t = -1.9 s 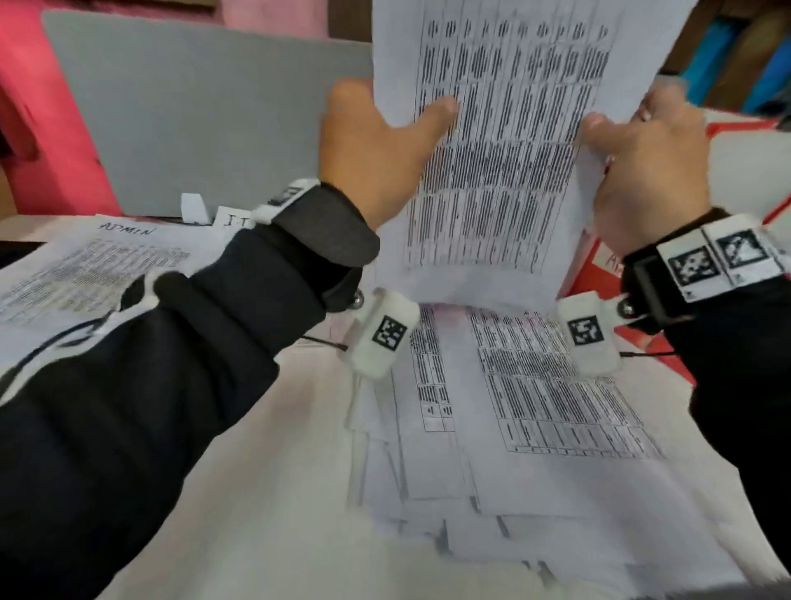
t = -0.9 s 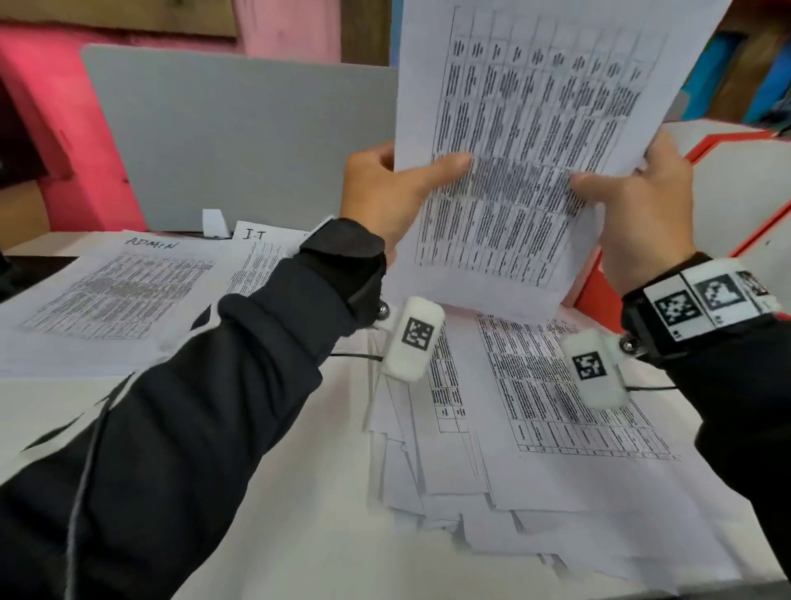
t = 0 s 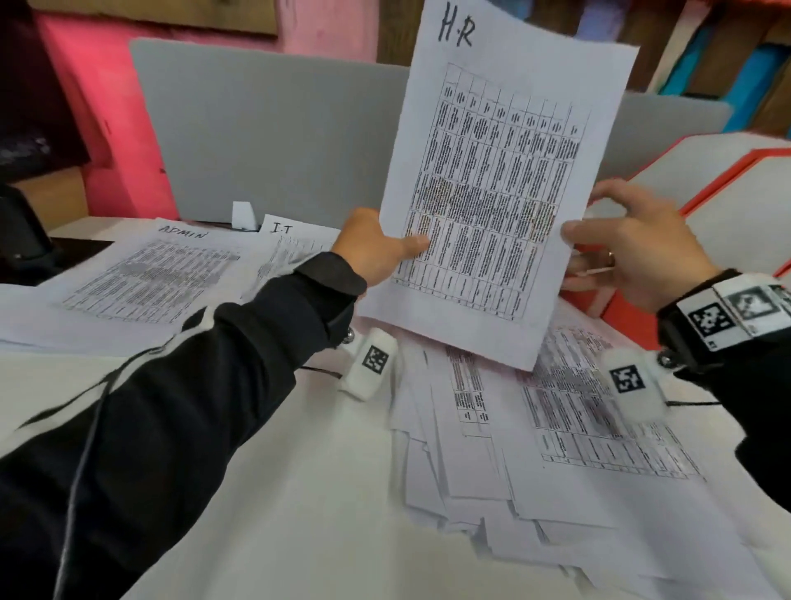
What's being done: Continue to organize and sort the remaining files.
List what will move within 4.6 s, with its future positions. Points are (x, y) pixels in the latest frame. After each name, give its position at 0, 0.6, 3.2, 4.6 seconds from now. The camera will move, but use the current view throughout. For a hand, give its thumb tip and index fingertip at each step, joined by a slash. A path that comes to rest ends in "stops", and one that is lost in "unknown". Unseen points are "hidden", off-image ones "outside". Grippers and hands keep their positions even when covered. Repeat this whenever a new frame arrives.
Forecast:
bunch of printed sheets marked HR: (492, 186) (148, 181) outside outside
left hand: (429, 238)/(412, 238) (243, 298)/(213, 207) outside/(25, 298) (5, 344)/outside
right hand: (563, 234)/(567, 208) (261, 244)/(253, 211) unknown

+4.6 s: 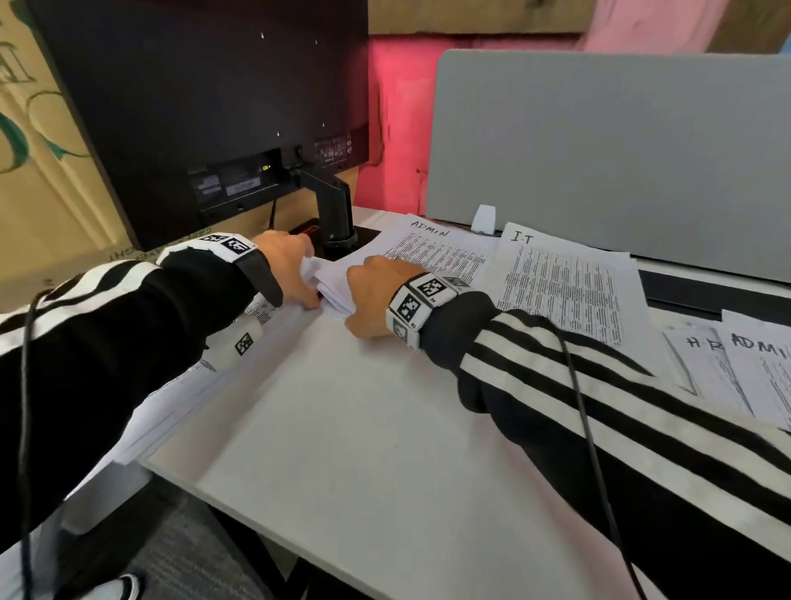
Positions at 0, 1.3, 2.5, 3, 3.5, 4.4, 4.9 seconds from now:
bunch of printed sheets marked ADMIN: (769, 377) (769, 377) (769, 377) outside outside outside outside
left hand: (319, 308)/(308, 257) (435, 332)/(428, 272) outside/(743, 379) outside/(759, 328) outside outside outside
right hand: (349, 315)/(358, 289) (590, 355)/(572, 309) outside outside outside outside outside

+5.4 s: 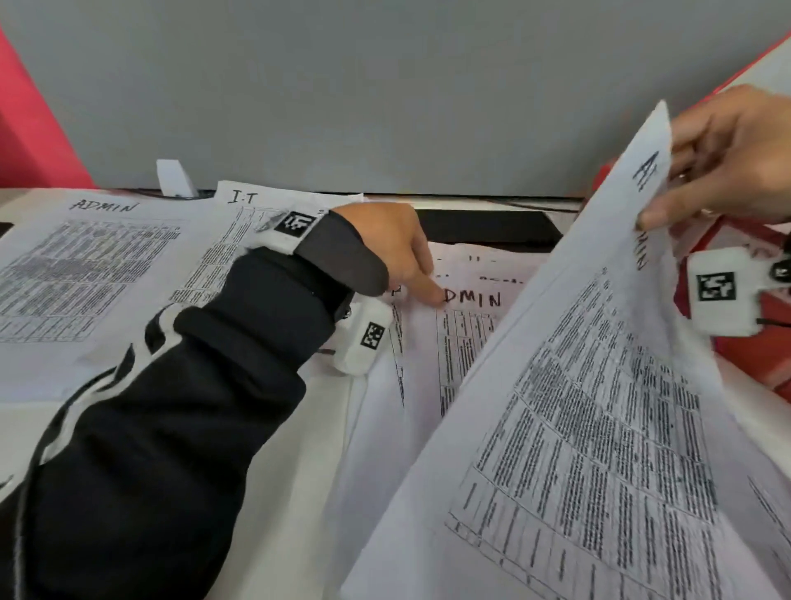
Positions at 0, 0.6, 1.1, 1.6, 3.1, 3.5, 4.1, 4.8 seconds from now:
bunch of printed sheets marked ADMIN: (606, 408) (616, 442) (598, 452) hidden hidden hidden hidden hidden
left hand: (451, 299)/(428, 278) (429, 297)/(418, 274) (458, 242)/(459, 247) (449, 325)/(431, 288) unknown
right hand: (636, 227)/(606, 190) (591, 275)/(561, 242) (516, 267)/(497, 250) unknown

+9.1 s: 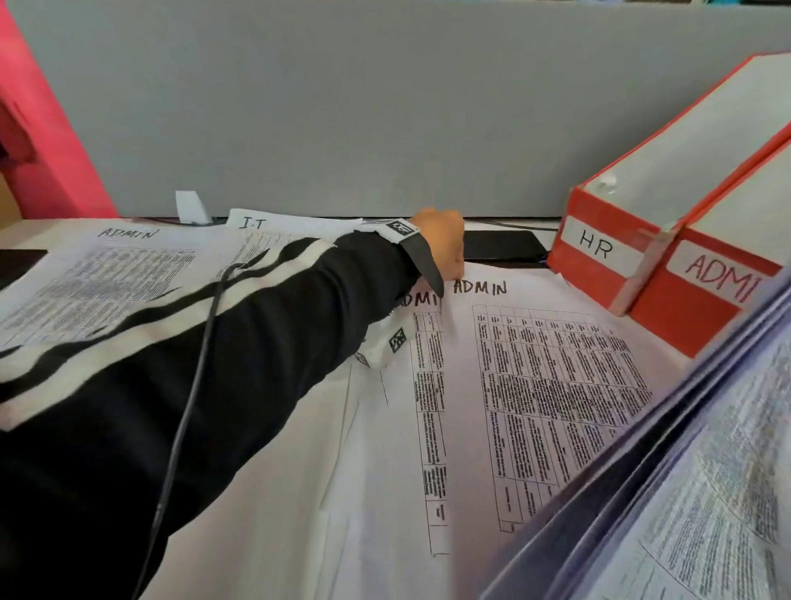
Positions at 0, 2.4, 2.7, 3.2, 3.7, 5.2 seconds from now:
bunch of printed sheets marked ADMIN: hidden hidden (604, 437) (562, 420) (540, 351) (502, 100)

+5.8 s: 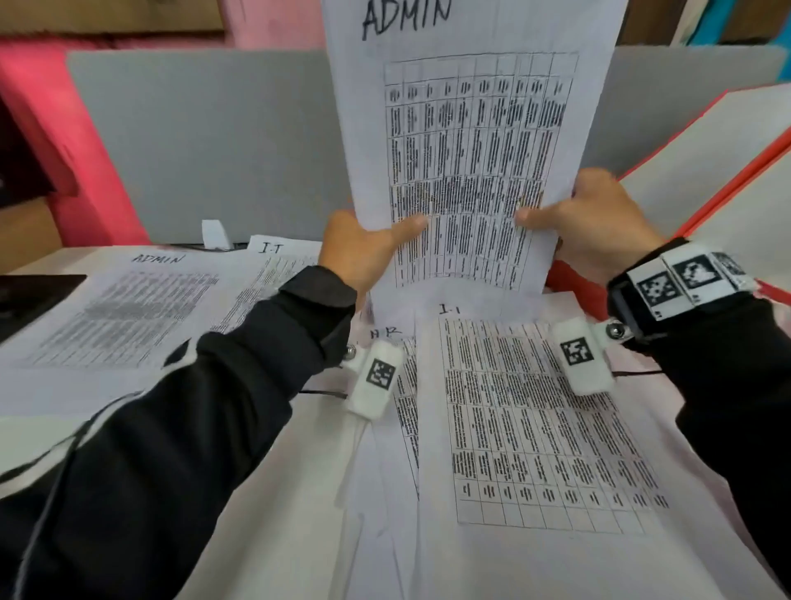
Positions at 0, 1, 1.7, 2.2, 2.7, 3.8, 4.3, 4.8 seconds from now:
bunch of printed sheets marked ADMIN: (470, 161) (262, 169) (99, 322) (107, 323) stops
bunch of printed sheets marked IT: (538, 414) (538, 414) (538, 414) (538, 414) (538, 414) (566, 348) (568, 365) (570, 381)
left hand: (429, 220)/(397, 221) (213, 208)/(196, 210) (55, 335)/(16, 325) unknown
right hand: (519, 219)/(510, 187) (510, 230)/(514, 212) (521, 328)/(511, 313) (513, 333)/(507, 318) (507, 344)/(490, 297) (553, 219)/(567, 209) unknown

